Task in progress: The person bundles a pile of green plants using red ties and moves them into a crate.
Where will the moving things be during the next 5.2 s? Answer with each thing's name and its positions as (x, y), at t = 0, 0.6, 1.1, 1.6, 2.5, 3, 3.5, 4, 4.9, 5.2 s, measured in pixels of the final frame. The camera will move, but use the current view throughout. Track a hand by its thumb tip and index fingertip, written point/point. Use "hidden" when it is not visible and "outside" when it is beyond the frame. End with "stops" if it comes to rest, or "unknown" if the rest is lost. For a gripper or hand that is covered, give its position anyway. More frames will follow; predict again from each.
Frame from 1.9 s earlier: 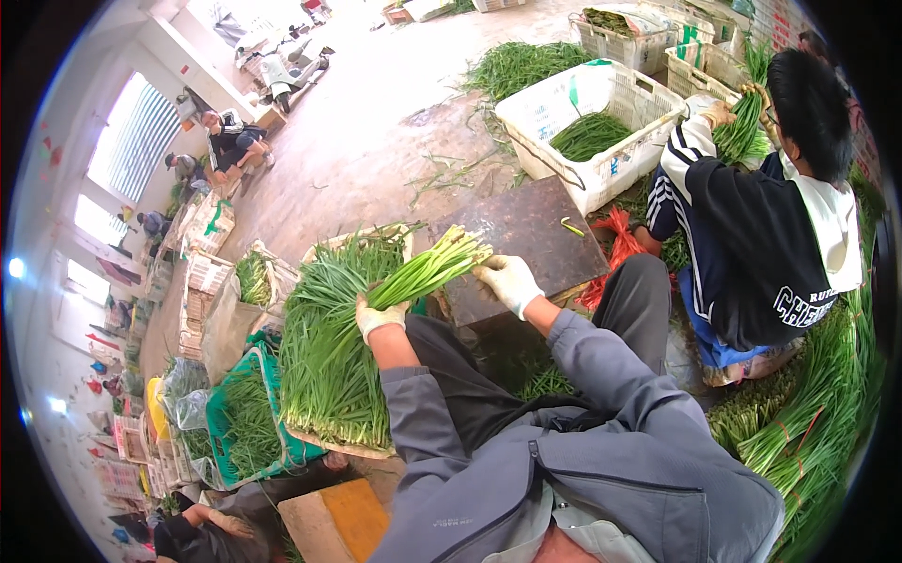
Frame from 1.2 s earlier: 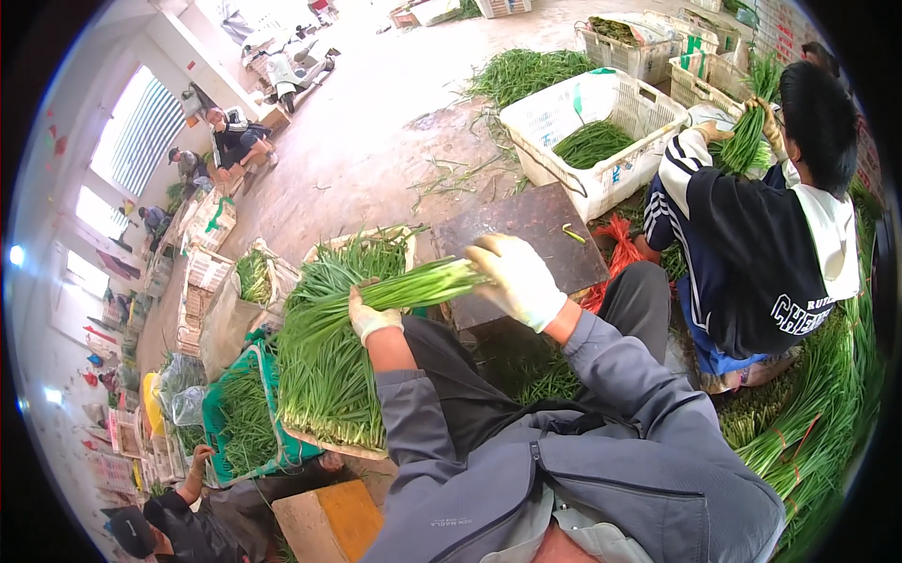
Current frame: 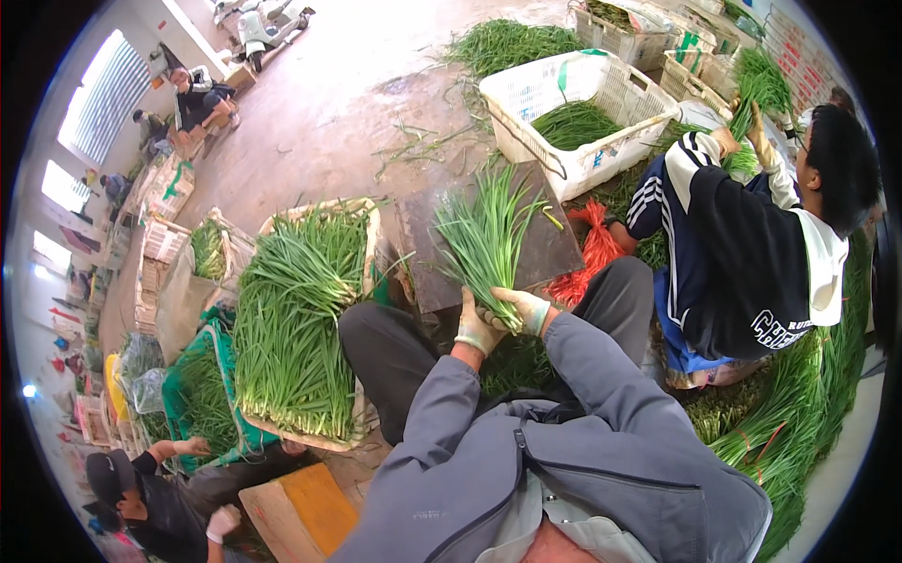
bunch of green chives: (489, 253) (498, 252) (499, 255) (500, 250) (503, 240) (512, 242) (477, 275) (469, 270) (480, 269) (446, 274)
left hand: (463, 285)/(497, 288) (482, 282)/(498, 281) (470, 287)/(487, 289) (470, 300)/(469, 299) (509, 321)/(489, 299) (507, 365)/(500, 344) (477, 286)/(511, 276) (486, 290)/(492, 272) (481, 291)/(503, 275) (464, 284)/(471, 271)
right hand: (498, 285)/(487, 301) (508, 292)/(499, 297) (497, 307)/(494, 301) (492, 305)/(491, 296) (495, 294)/(492, 284) (502, 289)/(501, 284) (504, 320)/(494, 330) (501, 310)/(508, 298) (507, 311)/(508, 307) (551, 298)/(544, 295)

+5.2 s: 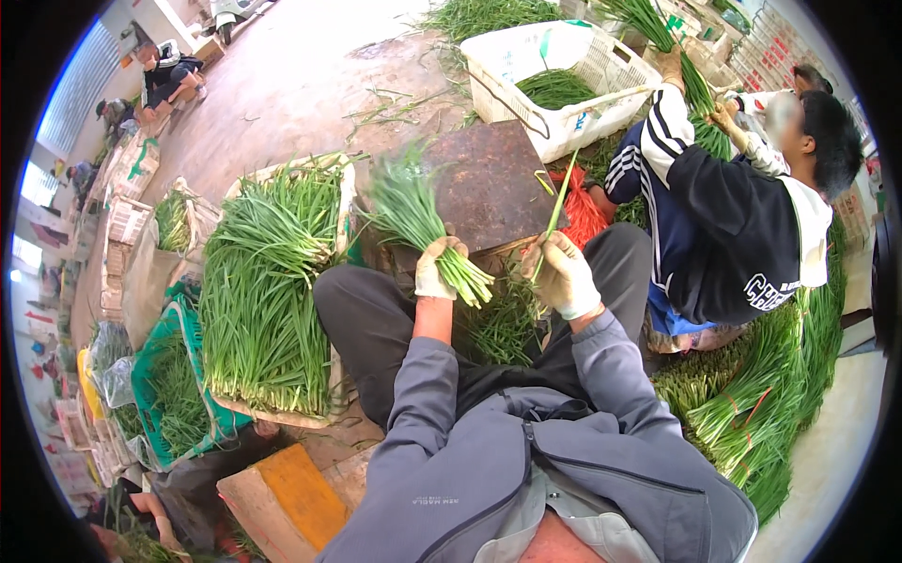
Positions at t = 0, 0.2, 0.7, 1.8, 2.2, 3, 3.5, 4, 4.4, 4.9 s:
bunch of green chives: (423, 232) (427, 227) (428, 226) (438, 227) (437, 227) (427, 227) (431, 226) (499, 144) (375, 166) (342, 222)
left hand: (443, 242)/(449, 229) (441, 235)/(448, 222) (450, 238)/(454, 231) (442, 230)/(461, 231) (454, 238)/(464, 228) (452, 244)/(458, 231) (455, 243)/(454, 226) (473, 210)/(469, 198) (438, 198)/(418, 180) (365, 210)/(350, 192)
right hand: (539, 250)/(531, 248) (523, 272)/(526, 259) (501, 276)/(498, 274) (524, 236)/(521, 235) (515, 257)/(517, 248) (486, 280)/(489, 274) (499, 285)/(509, 248) (441, 201)/(440, 182) (430, 204)/(432, 149) (452, 263)/(466, 254)

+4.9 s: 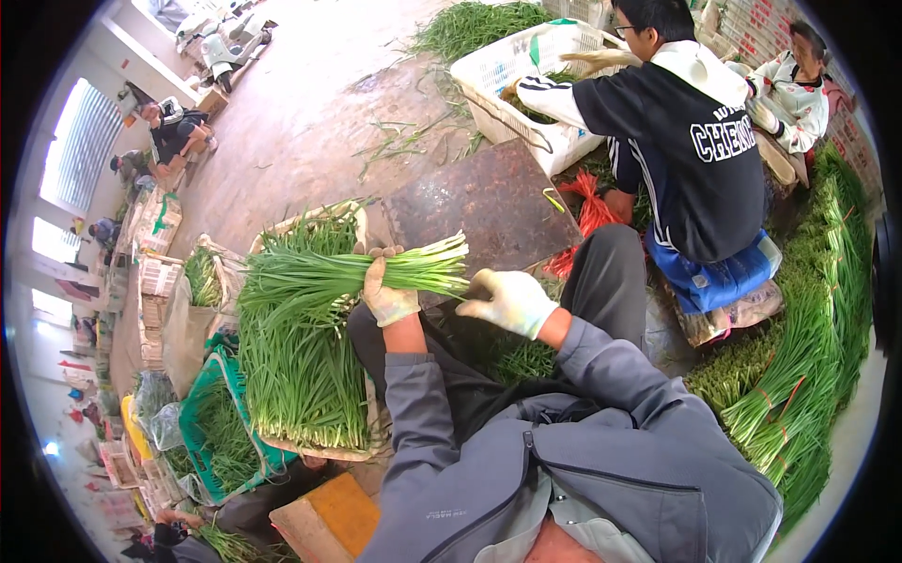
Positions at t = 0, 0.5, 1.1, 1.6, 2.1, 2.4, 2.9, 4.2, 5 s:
bunch of green chives: (359, 273) (358, 289) (368, 279) (363, 290) (365, 288) (349, 296) (374, 291) (389, 257) (478, 237)
left hand: (379, 260)/(363, 243) (373, 274)/(361, 251) (389, 271)/(379, 253) (365, 279)/(360, 260) (368, 282)/(363, 260) (350, 292)/(348, 267) (367, 283)/(373, 259) (409, 260)/(411, 244) (499, 286)/(506, 298)
right hand: (468, 302)/(482, 290) (470, 299)/(467, 290) (451, 300)/(441, 289) (481, 301)/(482, 289) (476, 288)/(476, 288) (568, 242)/(567, 250) (445, 303)/(455, 295) (464, 332)/(472, 250) (516, 307)/(509, 273)

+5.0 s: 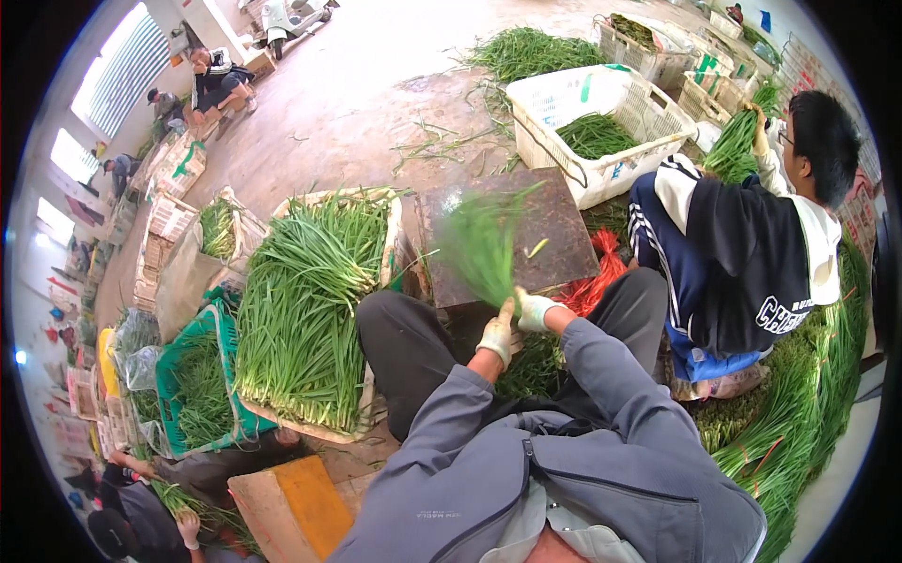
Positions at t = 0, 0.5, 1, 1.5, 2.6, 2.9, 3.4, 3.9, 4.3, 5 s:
bunch of green chives: (486, 253) (452, 182) (468, 273) (458, 159) (486, 259) (489, 262) (481, 262) (469, 258) (485, 265) (470, 254)
left hand: (500, 303)/(503, 316) (497, 236)/(469, 213) (495, 308)/(512, 317) (503, 225)/(468, 188) (505, 303)/(514, 303) (521, 311)/(519, 302) (522, 317)/(521, 314) (526, 316)/(524, 308) (532, 313)/(525, 308) (500, 299)/(499, 301)
right hand: (512, 326)/(509, 293) (514, 281)/(531, 224) (514, 344)/(505, 312) (512, 279)/(530, 216) (510, 311)/(514, 304) (526, 262)/(528, 261) (499, 228)/(503, 222) (460, 225)/(469, 225) (460, 216)/(460, 209) (612, 326)/(607, 331)

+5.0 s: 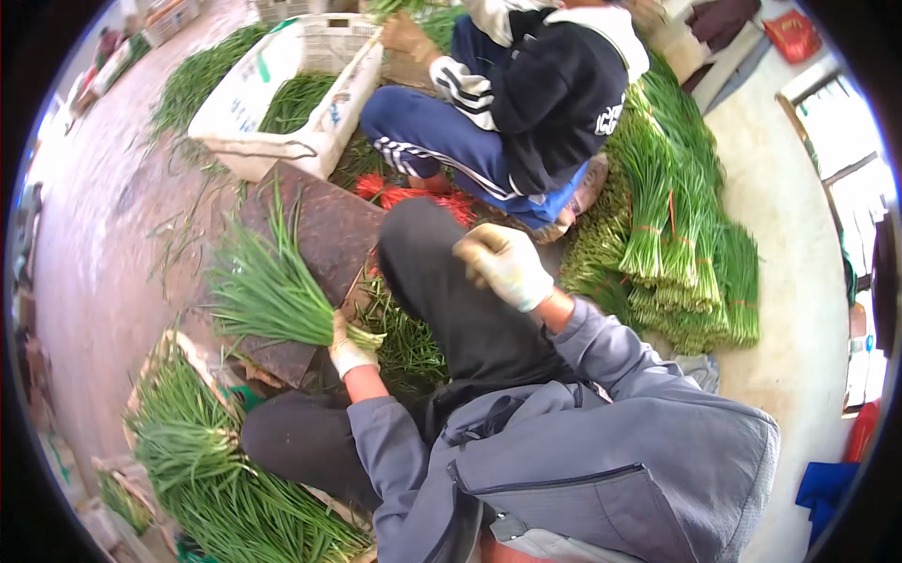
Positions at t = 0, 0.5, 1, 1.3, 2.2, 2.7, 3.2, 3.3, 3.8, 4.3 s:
bunch of green chives: (282, 298) (290, 273) (285, 269) (281, 278) (237, 328) (241, 254) (261, 264) (271, 262) (266, 276) (266, 276)
red tie: hidden hidden (445, 259) (500, 328) (327, 262) (300, 297) (291, 310) stops
left hand: (342, 310)/(343, 311) (317, 329)/(323, 330) (316, 330)/(320, 330) (318, 334)/(326, 333) (285, 330)/(281, 314) (343, 288)/(325, 280) (327, 304)/(304, 302) (326, 313)/(308, 310) (308, 317)/(284, 323) (206, 411)/(207, 467)
right hand: (463, 253)/(461, 259) (463, 251)/(464, 252) (446, 246)/(449, 248) (525, 326)/(526, 329) (302, 305)/(299, 316) (290, 302)/(289, 257) (292, 286)/(300, 239) (305, 274)/(311, 231) (337, 274)/(334, 253) (321, 284)/(314, 253)

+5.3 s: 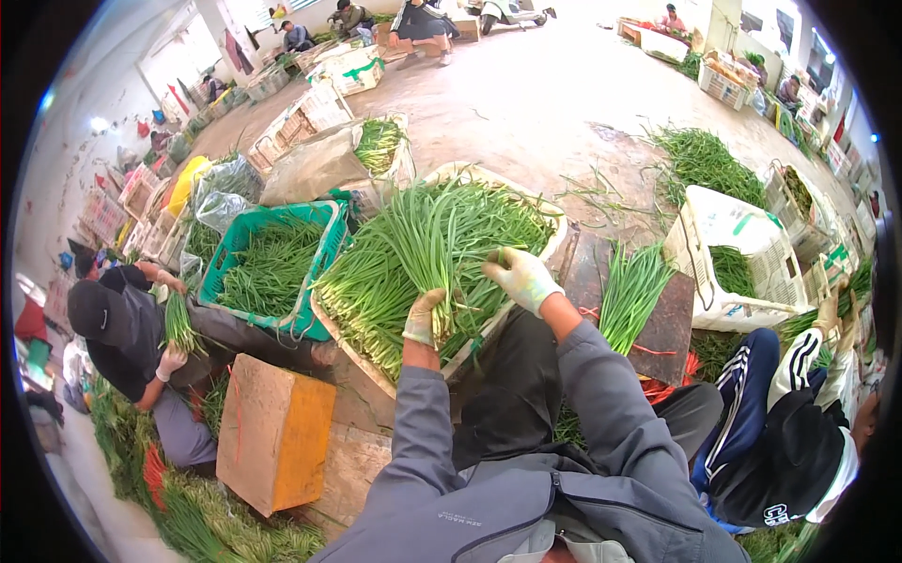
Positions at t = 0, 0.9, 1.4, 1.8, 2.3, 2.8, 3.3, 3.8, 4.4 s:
bunch of green chives: (430, 253) (430, 259) (401, 267) (375, 256) (539, 242) (612, 240) (603, 258) (665, 269) (706, 273)
left hand: (438, 289)/(450, 287) (442, 292)/(451, 280) (410, 271)/(417, 261) (410, 284)/(415, 253) (557, 336)/(557, 298) (583, 376)/(571, 325) (576, 354)/(567, 289) (585, 384)/(592, 368) (568, 439)/(563, 394)
right hand: (484, 271)/(490, 265) (477, 249)/(470, 253) (595, 286)/(586, 292) (628, 314)/(622, 318) (574, 283)/(571, 252) (593, 252)/(589, 233) (585, 291)/(579, 268) (670, 249)/(664, 257) (740, 190)/(730, 215)

